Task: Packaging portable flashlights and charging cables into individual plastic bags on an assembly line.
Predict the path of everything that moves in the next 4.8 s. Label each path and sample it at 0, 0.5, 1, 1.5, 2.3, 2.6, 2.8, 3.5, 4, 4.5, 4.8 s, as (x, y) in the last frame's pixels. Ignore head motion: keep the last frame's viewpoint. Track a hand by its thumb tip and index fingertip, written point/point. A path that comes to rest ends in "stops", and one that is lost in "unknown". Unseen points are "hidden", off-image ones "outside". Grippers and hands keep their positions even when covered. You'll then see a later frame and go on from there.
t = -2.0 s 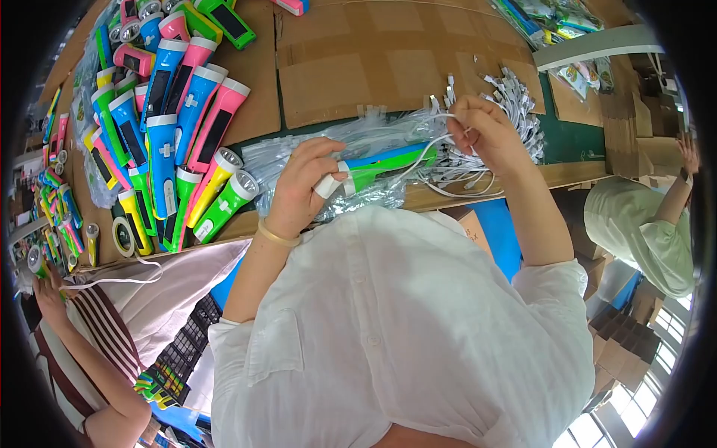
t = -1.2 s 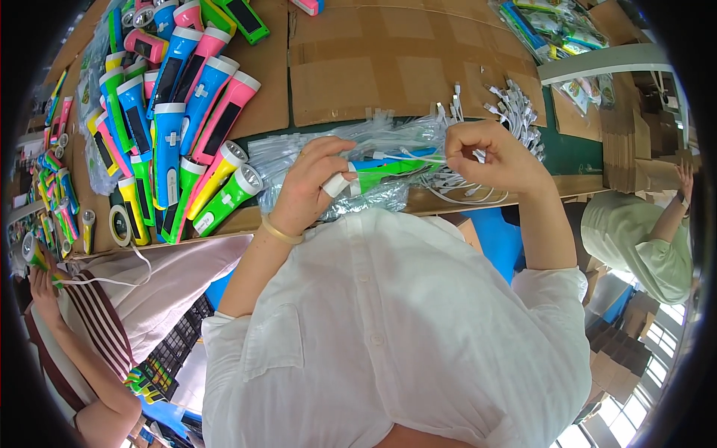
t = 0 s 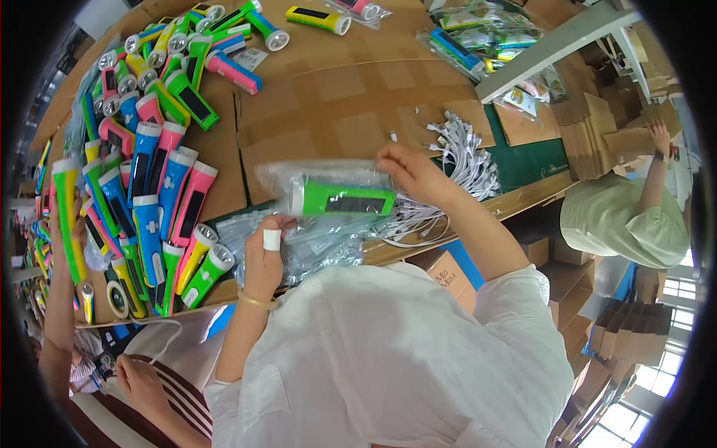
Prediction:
clear plastic bag: (325, 183) (488, 22) hidden hidden hidden hidden hidden hidden hidden hidden hidden
bunch of mostly green and yellow flashlights: (166, 267) (166, 267) (168, 269) (178, 261) (190, 243) (202, 236) (209, 238) (236, 197) (299, 108) (303, 103) (294, 99)
left hand: (275, 222)/(288, 224) (262, 261)/(253, 247) (132, 256)/(114, 261) (136, 258)/(123, 252) (156, 233)/(134, 215) (171, 226)/(143, 211) (181, 232)/(142, 213) (204, 178)/(168, 162) (269, 80)/(223, 83) (199, 149)/(157, 138) (103, 204)/(84, 229)
right hand: (380, 166)/(380, 162) (406, 23)/(406, 13) (213, 277)/(214, 283) (187, 258)/(193, 246) (183, 221)/(185, 218) (195, 214)/(197, 209) (206, 217)/(208, 210) (229, 170)/(226, 171) (304, 74)/(304, 81) (323, 81)/(342, 52) (201, 168)/(212, 120)

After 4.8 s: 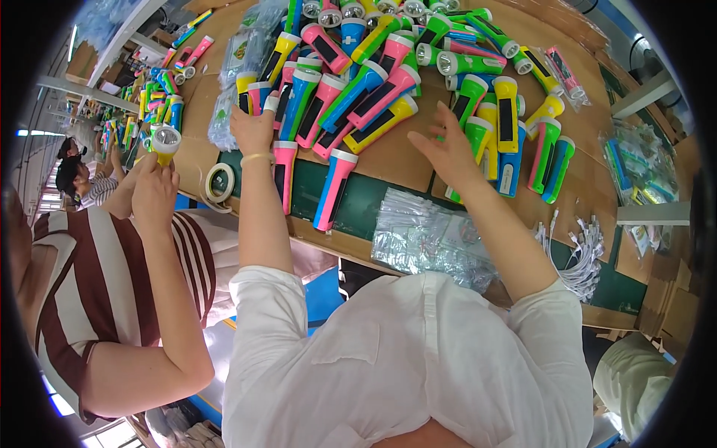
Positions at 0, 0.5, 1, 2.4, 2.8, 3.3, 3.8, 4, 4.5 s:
bunch of mostly pink and blue flashlights: (317, 106) (332, 110) (340, 113) (496, 123) (492, 135) stops
blue and pink flashlight: hidden hidden hidden (422, 205) (422, 205) (370, 220) (525, 110) (526, 114) (544, 141)
pink and green flashlight: hidden hidden hidden (447, 190) (447, 190) (431, 190) hidden hidden hidden
yellow flashlight: hidden hidden hidden (373, 138) (373, 138) (346, 122) (367, 128) (378, 123) (410, 120)
yellow and pink flashlight: hidden hidden hidden hidden hidden (386, 134) (424, 120) (433, 118) (446, 122)
blue flashlight with green side: hidden hidden hidden hidden (429, 163) (410, 161) (453, 163) (456, 165) (466, 167)
left hand: (275, 96)/(233, 103) (282, 86)/(252, 69) (288, 79)/(258, 70) (500, 88)/(457, 42) (453, 90)/(439, 65) (367, 160)/(365, 128) (416, 150)/(404, 113) (424, 136)/(416, 107) (449, 165)/(453, 148)
right hand: (410, 136)/(434, 104) (379, 116)/(420, 86) (383, 93)/(416, 81) (512, 93)/(524, 90) (504, 169)/(514, 140) (397, 232)/(390, 202) (549, 129)/(540, 99) (547, 126)/(543, 93) (481, 240)/(480, 223)

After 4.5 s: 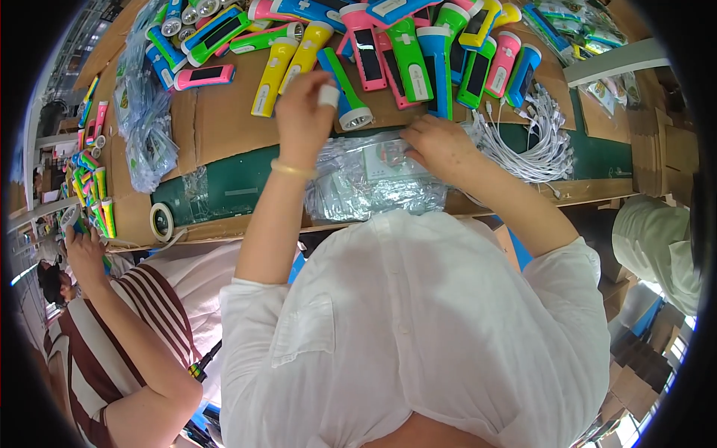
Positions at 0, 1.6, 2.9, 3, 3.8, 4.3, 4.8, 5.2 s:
blue and green flashlight: (522, 76) (522, 76) (522, 76) (522, 76) (532, 70) (436, 165) (430, 177) (430, 177)
clear plastic bag: (379, 166) (430, 183) (399, 179) (404, 182) (438, 171) (410, 191) (423, 160) (424, 159)
white charging cable: hidden hidden hidden hidden hidden hidden (504, 139) (557, 117)
left hand: (335, 98)/(330, 80) (406, 172)/(415, 154) (374, 169)/(375, 154) (380, 173)/(384, 157) (392, 195)/(411, 193) (395, 192)/(395, 186) (384, 189)/(382, 179) (385, 187)/(382, 177)
right hand: (412, 156)/(402, 139) (416, 155)/(415, 158) (404, 165)/(394, 157) (406, 169)/(399, 161) (523, 64)/(516, 61) (443, 187)/(440, 158) (504, 143)/(503, 138) (565, 125)/(560, 125)

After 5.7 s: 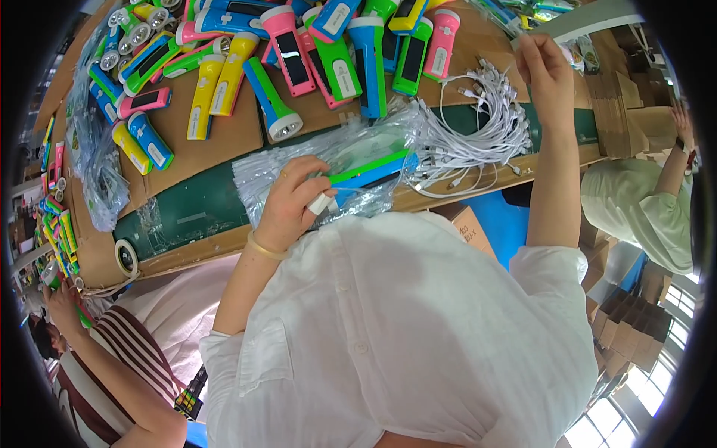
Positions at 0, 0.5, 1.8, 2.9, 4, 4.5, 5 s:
blue and green flashlight: (370, 176) (370, 176) (349, 194) hidden hidden hidden hidden
clear plastic bag: (364, 157) (364, 156) (333, 185) hidden hidden hidden hidden
white charging cable: (506, 65) (487, 36) hidden hidden hidden hidden hidden
clear plastic bag: hidden hidden hidden (369, 159) (341, 189) (349, 180) (377, 162)
left hand: (333, 197)/(327, 187) (334, 194)/(328, 184) (298, 207)/(298, 198) (326, 187)/(330, 173) (316, 187)/(313, 177) (316, 197)/(322, 187) (338, 219)/(361, 209)
right hand: (513, 43)/(507, 48) (518, 30)/(514, 41) (360, 178)/(362, 166) outside (343, 175)/(327, 171) (373, 172)/(368, 165) (430, 53)/(451, 36)

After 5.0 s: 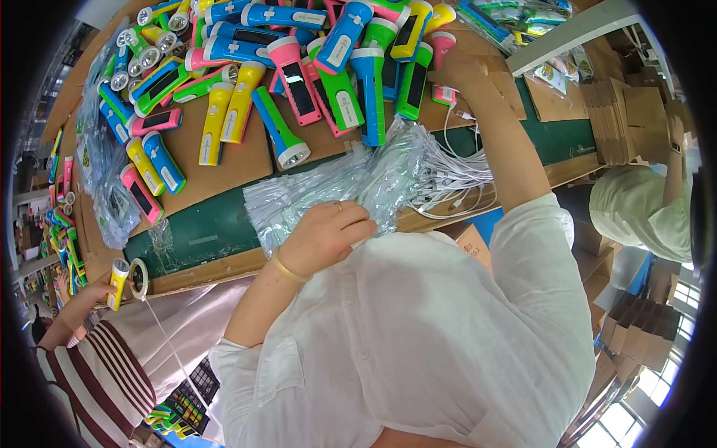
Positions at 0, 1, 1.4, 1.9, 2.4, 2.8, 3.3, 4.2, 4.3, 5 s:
green and pink flashlight: (413, 83) (362, 216) (364, 209) (364, 209) (364, 209) (335, 233) (352, 222) hidden hidden hidden
clear plastic bag: (381, 185) (362, 200) (371, 186) (365, 186) (344, 197) (341, 221) (355, 198) hidden hidden hidden
white charging cable: hidden hidden (466, 157) (403, 163) (364, 195) hidden hidden hidden hidden hidden
small pink and blue flashlight: (444, 67) (444, 90) stops
clear plastic bag: hidden hidden hidden hidden hidden hidden hidden (376, 186) (376, 186) (347, 193)
left hand: (345, 240)/(367, 231) (341, 224)/(341, 215) (336, 221)/(335, 213) (331, 221)/(329, 215) (312, 219)/(306, 209) (311, 226)/(314, 216) (316, 212)/(306, 198) (337, 208)/(345, 188) (339, 203)/(346, 183) (324, 194)/(321, 186)
right hand: (429, 75)/(449, 57) (387, 207)/(370, 194) (479, 156)/(478, 151) (436, 160)/(443, 163) (379, 203)/(389, 192) (329, 227)/(327, 210) (395, 196)/(390, 188) outside outside (372, 174)/(371, 167)

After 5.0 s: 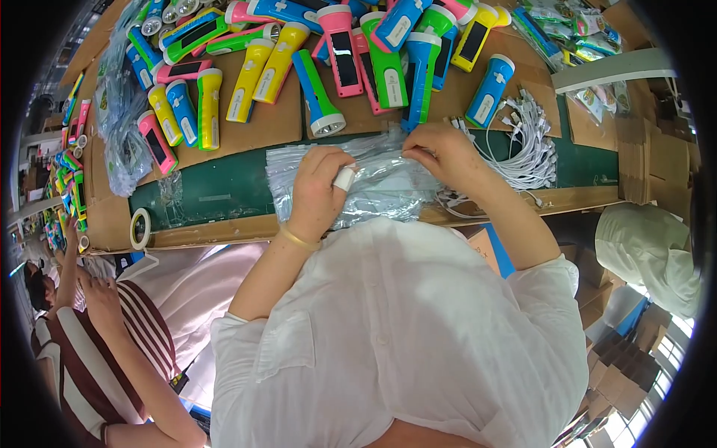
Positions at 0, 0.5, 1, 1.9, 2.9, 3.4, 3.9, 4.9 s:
blue and green flashlight: (420, 81) (420, 81) (454, 107) (406, 182) (399, 187) (399, 187) (399, 187) (394, 193)
clear plastic bag: (379, 174) (375, 193) (393, 179) (379, 210) (400, 167) (396, 166) (397, 164) (372, 179)
white charging cable: hidden hidden hidden hidden (585, 107) (448, 172) (421, 186) hidden
left hand: (353, 171)/(353, 162) (349, 186)/(349, 175) (348, 200)/(359, 191) (354, 205)/(360, 198) (356, 194)/(355, 184) (355, 199)/(351, 192) (355, 196)/(353, 189) (319, 201)/(316, 193)
right hand: (405, 160)/(405, 152) (379, 175)/(367, 170) (454, 109)/(486, 84) (423, 194)/(410, 167) (590, 138)/(579, 154) (467, 170)/(479, 181) (452, 207)/(465, 208) (424, 178)/(427, 169)

